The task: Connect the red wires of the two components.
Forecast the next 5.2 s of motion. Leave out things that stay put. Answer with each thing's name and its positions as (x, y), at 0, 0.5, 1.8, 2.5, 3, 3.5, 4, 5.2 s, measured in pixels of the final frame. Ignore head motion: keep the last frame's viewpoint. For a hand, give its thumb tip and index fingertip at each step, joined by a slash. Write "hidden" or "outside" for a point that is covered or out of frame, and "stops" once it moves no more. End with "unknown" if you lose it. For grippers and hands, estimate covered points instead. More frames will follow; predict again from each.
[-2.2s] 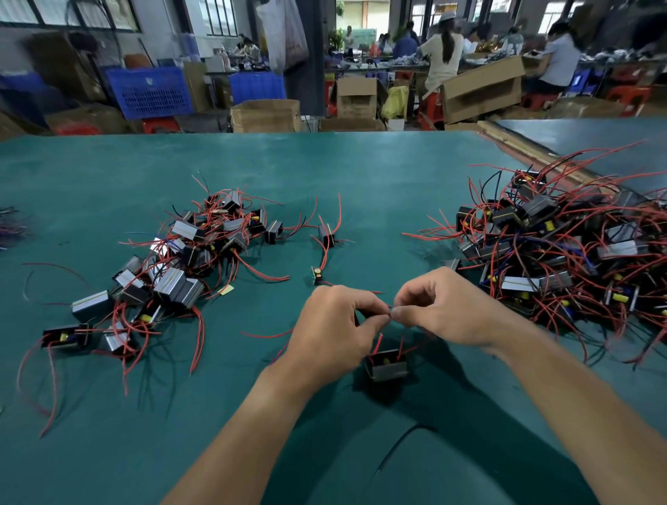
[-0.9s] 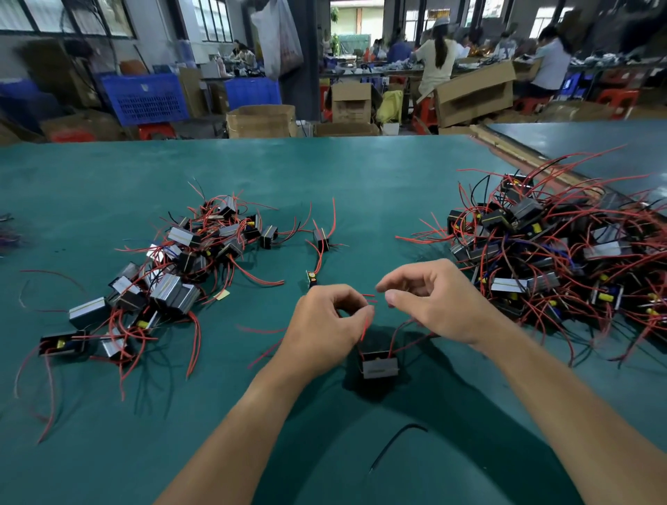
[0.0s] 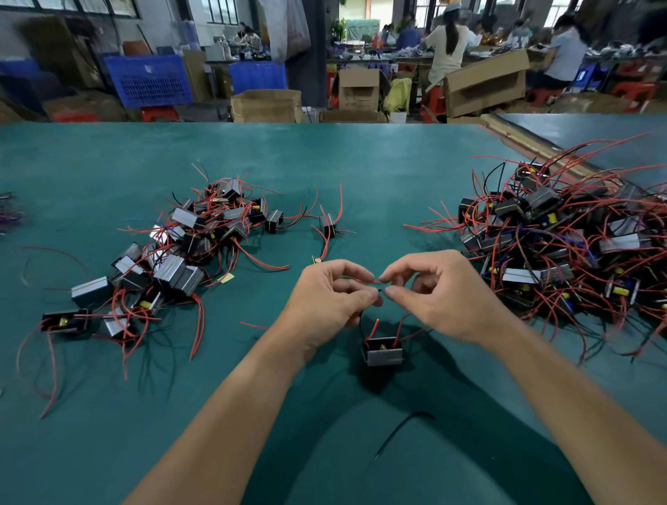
left hand: (374, 293)/(373, 283) (374, 299)/(362, 285) (384, 312)/(386, 319) (386, 303)/(390, 312) (379, 294)/(384, 304) (380, 294)/(385, 304) (381, 291)/(386, 303) (359, 276)/(363, 282)
right hand: (386, 292)/(383, 288) (380, 298)/(378, 301) (389, 313)/(391, 310) (388, 301)/(399, 311) (385, 291)/(389, 298) (386, 295)/(395, 308) (385, 312)/(379, 314) (384, 289)/(385, 303)

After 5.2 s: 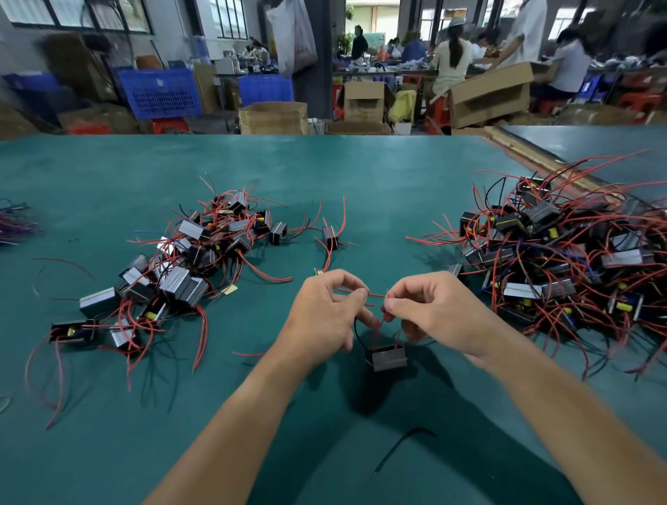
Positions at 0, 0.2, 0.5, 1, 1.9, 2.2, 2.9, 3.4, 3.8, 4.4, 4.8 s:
black and silver component with red and black wires: (387, 357) (387, 353) (389, 360) (401, 365) (402, 367) (403, 368) (401, 365) (404, 370) stops
left hand: (360, 289)/(364, 295) (355, 281)/(358, 283) (351, 289)/(350, 281) (367, 309)/(373, 310) (362, 294)/(382, 293) (369, 305)/(383, 297) (381, 322)/(388, 326) (387, 321)/(397, 332) (388, 320)/(394, 334) (384, 317)/(385, 331) (381, 319)/(374, 320)
right hand: (384, 302)/(385, 317) (386, 299)/(385, 312) (384, 306)/(382, 311) (388, 311)/(378, 301) (381, 311)/(378, 304) (381, 315)/(383, 309) (379, 305)/(381, 296) (385, 305)/(383, 308) (385, 307)/(384, 313) stops

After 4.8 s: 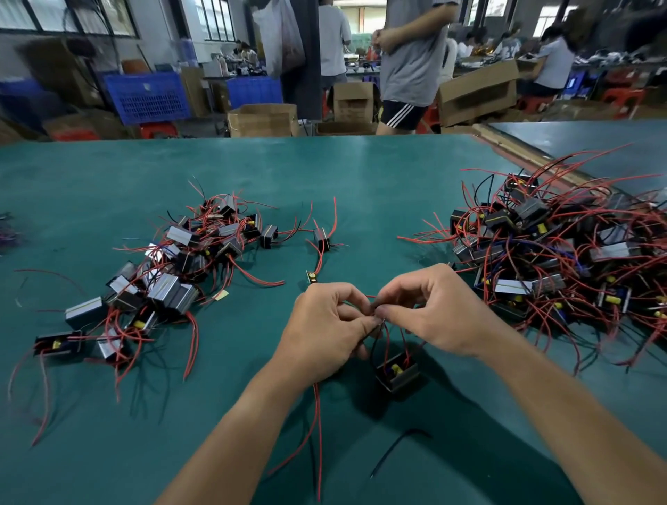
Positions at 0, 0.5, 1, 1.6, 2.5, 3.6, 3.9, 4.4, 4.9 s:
black and silver component with red and black wires: (397, 372) (399, 368) (395, 368) (397, 369) (387, 364) (387, 366) (383, 366) stops
left hand: (375, 319)/(367, 320) (375, 314)/(380, 308) (373, 311)/(381, 304) (387, 320)/(365, 297) (377, 303)/(378, 310) (387, 317)/(379, 311) (386, 329)/(379, 321) (384, 320)/(383, 317) (384, 315)/(388, 322)
right hand: (377, 312)/(373, 314) (377, 306)/(380, 301) (377, 296)/(383, 303) (382, 303)/(384, 313) (378, 293)/(386, 301) (381, 296)/(383, 309) (380, 299)/(383, 309) (379, 305)/(384, 310) (381, 297)/(390, 312)

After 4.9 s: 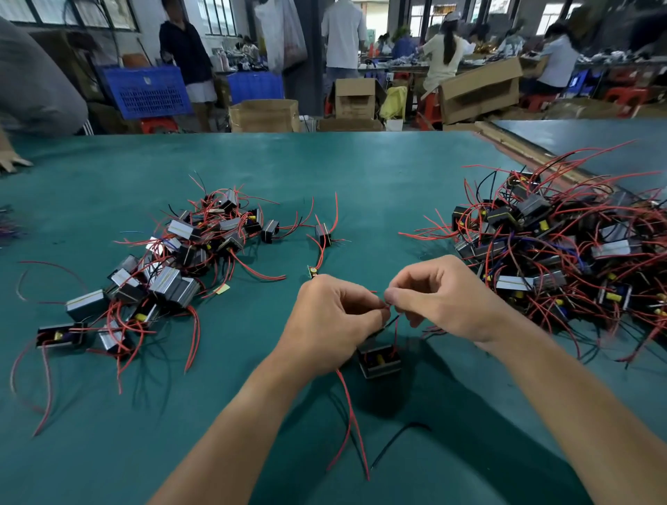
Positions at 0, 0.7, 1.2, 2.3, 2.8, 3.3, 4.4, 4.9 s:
black and silver component with red and black wires: (379, 361) (380, 366) (371, 369) (379, 364) (381, 369) (378, 347) stops
black and silver component with red and black wires: (341, 357) (341, 361) (337, 360) (336, 358) (332, 351) (328, 360) (330, 352) (332, 353)
left hand: (384, 310)/(389, 317) (386, 316)/(388, 320) (384, 317)/(385, 321) (372, 291)/(377, 300) (361, 282)/(364, 286) (354, 293)/(362, 285) (355, 291)/(360, 289) (358, 298)/(364, 293)
right hand: (381, 293)/(390, 308) (390, 303)/(392, 313) (384, 300)/(388, 313) (397, 285)/(387, 293) (362, 357)/(361, 329) (375, 313)/(376, 312) (379, 320)/(376, 308) (378, 302)/(379, 308)

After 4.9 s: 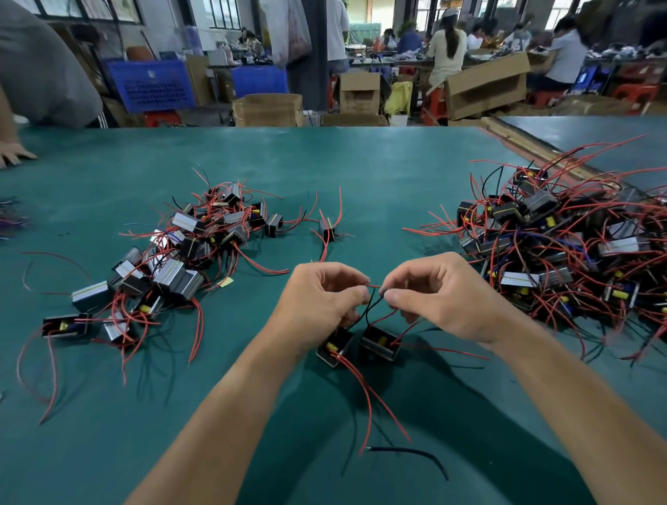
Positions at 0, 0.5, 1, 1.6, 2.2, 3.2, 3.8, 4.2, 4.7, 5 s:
black and silver component with red and black wires: (380, 343) (387, 346) (387, 349) (387, 349) (386, 349) (387, 347) (386, 347) (384, 345) (380, 356) (376, 355)
left hand: (362, 291)/(368, 286) (379, 304)/(385, 301) (377, 301)/(388, 295) (379, 308)/(388, 304) (376, 302)/(380, 310) (384, 305)/(391, 310) (379, 300)/(386, 305) (378, 294)/(387, 300) (384, 312)/(389, 317) (384, 306)/(387, 310)
right hand: (382, 295)/(383, 301) (387, 289)/(386, 295) (386, 296)/(388, 294) (384, 303)/(386, 301) (388, 302)/(387, 306) (386, 304)/(399, 315) (385, 302)/(393, 313) (386, 298)/(389, 302) (385, 306)/(395, 307) (387, 300)/(401, 311)

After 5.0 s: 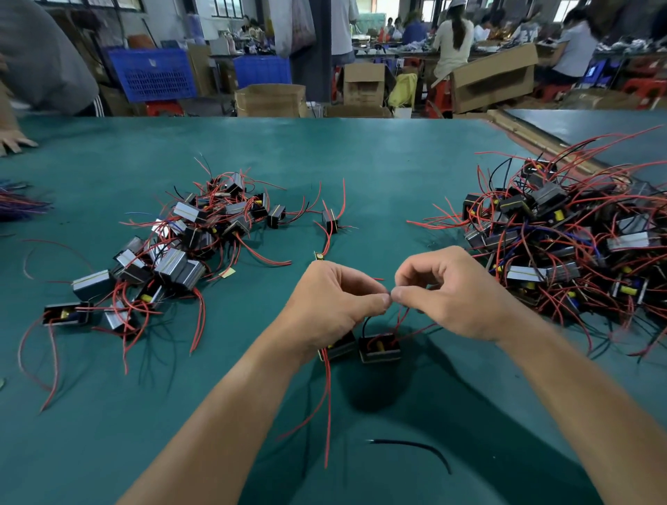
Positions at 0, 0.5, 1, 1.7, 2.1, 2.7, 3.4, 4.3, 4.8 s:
black and silver component with red and black wires: (338, 346) (344, 333) (340, 342) (334, 340) (335, 341) (342, 347) (344, 349) (346, 343) (347, 344)
left hand: (388, 298)/(391, 302) (386, 289)/(390, 292) (384, 295)/(388, 297) (377, 278)/(379, 286) (365, 290)/(380, 277) (382, 311)/(384, 303) (388, 313)/(389, 298) (392, 302)/(389, 301) (391, 297)/(391, 304)
right hand: (390, 292)/(405, 304) (389, 284)/(391, 284) (391, 289)/(395, 299) (401, 298)/(400, 304) (397, 300)/(393, 300) (398, 297)/(395, 295) (392, 294)/(388, 289) (389, 287)/(394, 292) (395, 286)/(399, 297)

